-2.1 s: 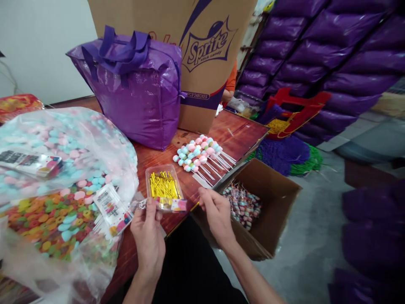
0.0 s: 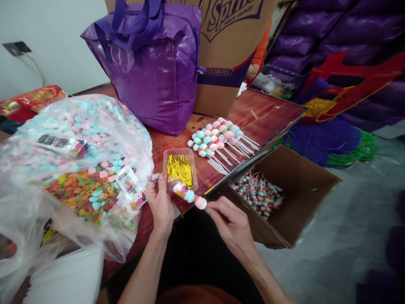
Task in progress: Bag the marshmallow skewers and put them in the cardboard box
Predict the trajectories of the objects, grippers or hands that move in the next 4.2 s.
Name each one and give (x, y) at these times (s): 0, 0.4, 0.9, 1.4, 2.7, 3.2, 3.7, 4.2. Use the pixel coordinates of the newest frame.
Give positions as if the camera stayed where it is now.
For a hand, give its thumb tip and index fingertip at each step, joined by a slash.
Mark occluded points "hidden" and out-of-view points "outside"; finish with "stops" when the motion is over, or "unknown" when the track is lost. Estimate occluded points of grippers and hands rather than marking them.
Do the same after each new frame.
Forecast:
left hand: (165, 174)/(165, 176) (168, 176)/(169, 177) (175, 181)/(179, 182) (175, 182)/(180, 182) (176, 184)/(183, 184) (177, 186)/(181, 187) (173, 184)/(180, 185) (176, 187)/(180, 186)
right hand: (209, 207)/(205, 212) (212, 206)/(206, 211) (207, 210)/(204, 220) (200, 214)/(198, 224) (194, 218)/(193, 226) (197, 213)/(194, 217) (200, 213)/(199, 221) (203, 209)/(202, 218)

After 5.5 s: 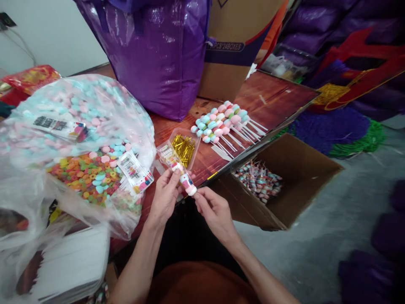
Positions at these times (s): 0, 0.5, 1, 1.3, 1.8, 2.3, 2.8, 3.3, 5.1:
pink, blue and white marshmallow skewer: (186, 182) (184, 184) (180, 185) (181, 181) (179, 181) (180, 181) (177, 180) (173, 175) (153, 169)
clear printed candy sleeve: (177, 167) (173, 173) (172, 170) (173, 170) (172, 174) (172, 175) (170, 171) (169, 170) (153, 167)
left hand: (182, 169)/(184, 168) (176, 170)/(177, 172) (177, 171)/(178, 170) (180, 174)/(180, 171) (178, 172)/(177, 173) (179, 174)/(180, 176) (175, 173)/(177, 174) (177, 175)/(180, 174) (156, 181)/(156, 184)
right hand: (196, 193)/(194, 201) (196, 193)/(198, 205) (191, 195)/(192, 205) (189, 192)/(193, 204) (186, 193)/(190, 201) (188, 190)/(190, 198) (191, 200)/(192, 212) (189, 200)/(188, 211) unknown

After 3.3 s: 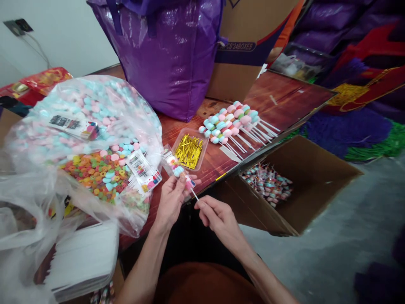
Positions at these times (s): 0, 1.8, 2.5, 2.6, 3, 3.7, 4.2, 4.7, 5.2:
pink, blue and white marshmallow skewer: (182, 175) (162, 168) (174, 162) (182, 161) (191, 165) (229, 182) (252, 164) (278, 177) (260, 164)
clear printed candy sleeve: (178, 170) (162, 166) (174, 160) (182, 159) (191, 163) (229, 180) (253, 162) (277, 176) (260, 162)
gold twist tie: hidden hidden (176, 179) (172, 178) (179, 179) (215, 201) (254, 189) stops
left hand: (186, 175)/(189, 174) (165, 180)/(164, 183) (173, 176)/(170, 178) (178, 179)/(176, 180) (186, 180)/(184, 185) (224, 203)/(217, 197) (260, 184)/(242, 186) (273, 176)/(278, 201) (224, 180)/(226, 182)

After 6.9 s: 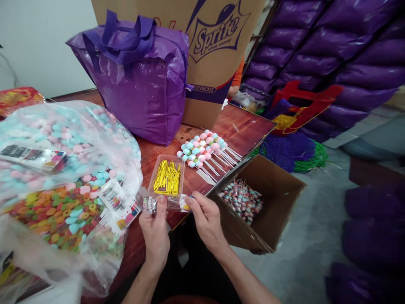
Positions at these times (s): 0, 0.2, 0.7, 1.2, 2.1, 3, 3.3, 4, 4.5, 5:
clear printed candy sleeve: (166, 203) (166, 198) (164, 183) (162, 182) (167, 190) (166, 192) (166, 192) (165, 186) (167, 182) (177, 184)
blue and pink marshmallow skewer: (199, 164) (199, 164) (199, 164) (193, 161) (198, 202) (192, 203) stops
left hand: (163, 196)/(164, 199) (161, 193)/(165, 197) (156, 179)/(155, 186) (152, 177)/(151, 182) (159, 183)/(161, 186) (154, 184)/(156, 186) (161, 185)/(163, 186) (171, 185)/(173, 188) (177, 184)/(179, 187) (184, 187)/(187, 191)
right hand: (189, 196)/(197, 214) (189, 193)/(198, 210) (204, 161)/(204, 167) (210, 166)/(206, 169) (217, 210)/(213, 212) (207, 216)/(204, 224) (204, 216)/(202, 227) (199, 219)/(198, 229) (197, 221)/(192, 225) (198, 222)/(191, 229)

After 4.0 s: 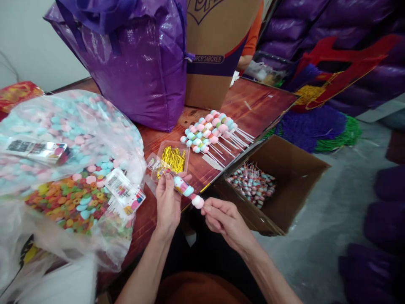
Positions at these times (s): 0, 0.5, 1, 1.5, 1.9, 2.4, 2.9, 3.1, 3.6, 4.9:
clear printed candy sleeve: (166, 174) (168, 169) (178, 171) (184, 166) (186, 163) (183, 172) (181, 171) (180, 170) (181, 171) (186, 169)
blue and pink marshmallow skewer: (189, 193) (189, 190) (191, 189) (197, 185) (200, 188) (200, 191) (193, 189) (192, 189) (190, 188) (196, 179)
left hand: (172, 173)/(175, 175) (178, 172)/(182, 174) (186, 174)/(190, 178) (200, 178)/(202, 182) (185, 169)/(193, 169) (187, 169)/(192, 175) (182, 172)/(189, 175) (177, 171)/(187, 172) (191, 175)/(193, 177) (202, 188)/(208, 187)
right hand: (204, 205)/(203, 216) (202, 208)/(197, 211) (202, 209)/(195, 215) (204, 201)/(202, 209) (209, 202)/(209, 212) (217, 202)/(213, 210) (204, 208)/(199, 210) (202, 207)/(198, 211) (201, 208)/(194, 210) (206, 199)/(198, 199)

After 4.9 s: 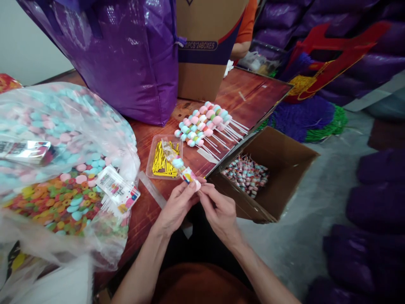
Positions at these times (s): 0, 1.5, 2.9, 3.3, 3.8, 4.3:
clear printed candy sleeve: (179, 164) (172, 172) (162, 171) (159, 171) (135, 178) (133, 170)
blue and pink marshmallow skewer: (187, 175) (181, 180) (163, 171) (157, 170) (136, 179) (133, 173)
left hand: (196, 182)/(203, 181) (180, 171)/(181, 171) (177, 178)/(181, 176) (176, 182)/(183, 181) (142, 192)/(146, 186) (138, 185)/(139, 193)
right hand: (200, 193)/(193, 194) (193, 190)/(192, 197) (183, 195)/(184, 208) (177, 195)/(179, 209) (156, 200)/(160, 218) (165, 163)/(163, 163)

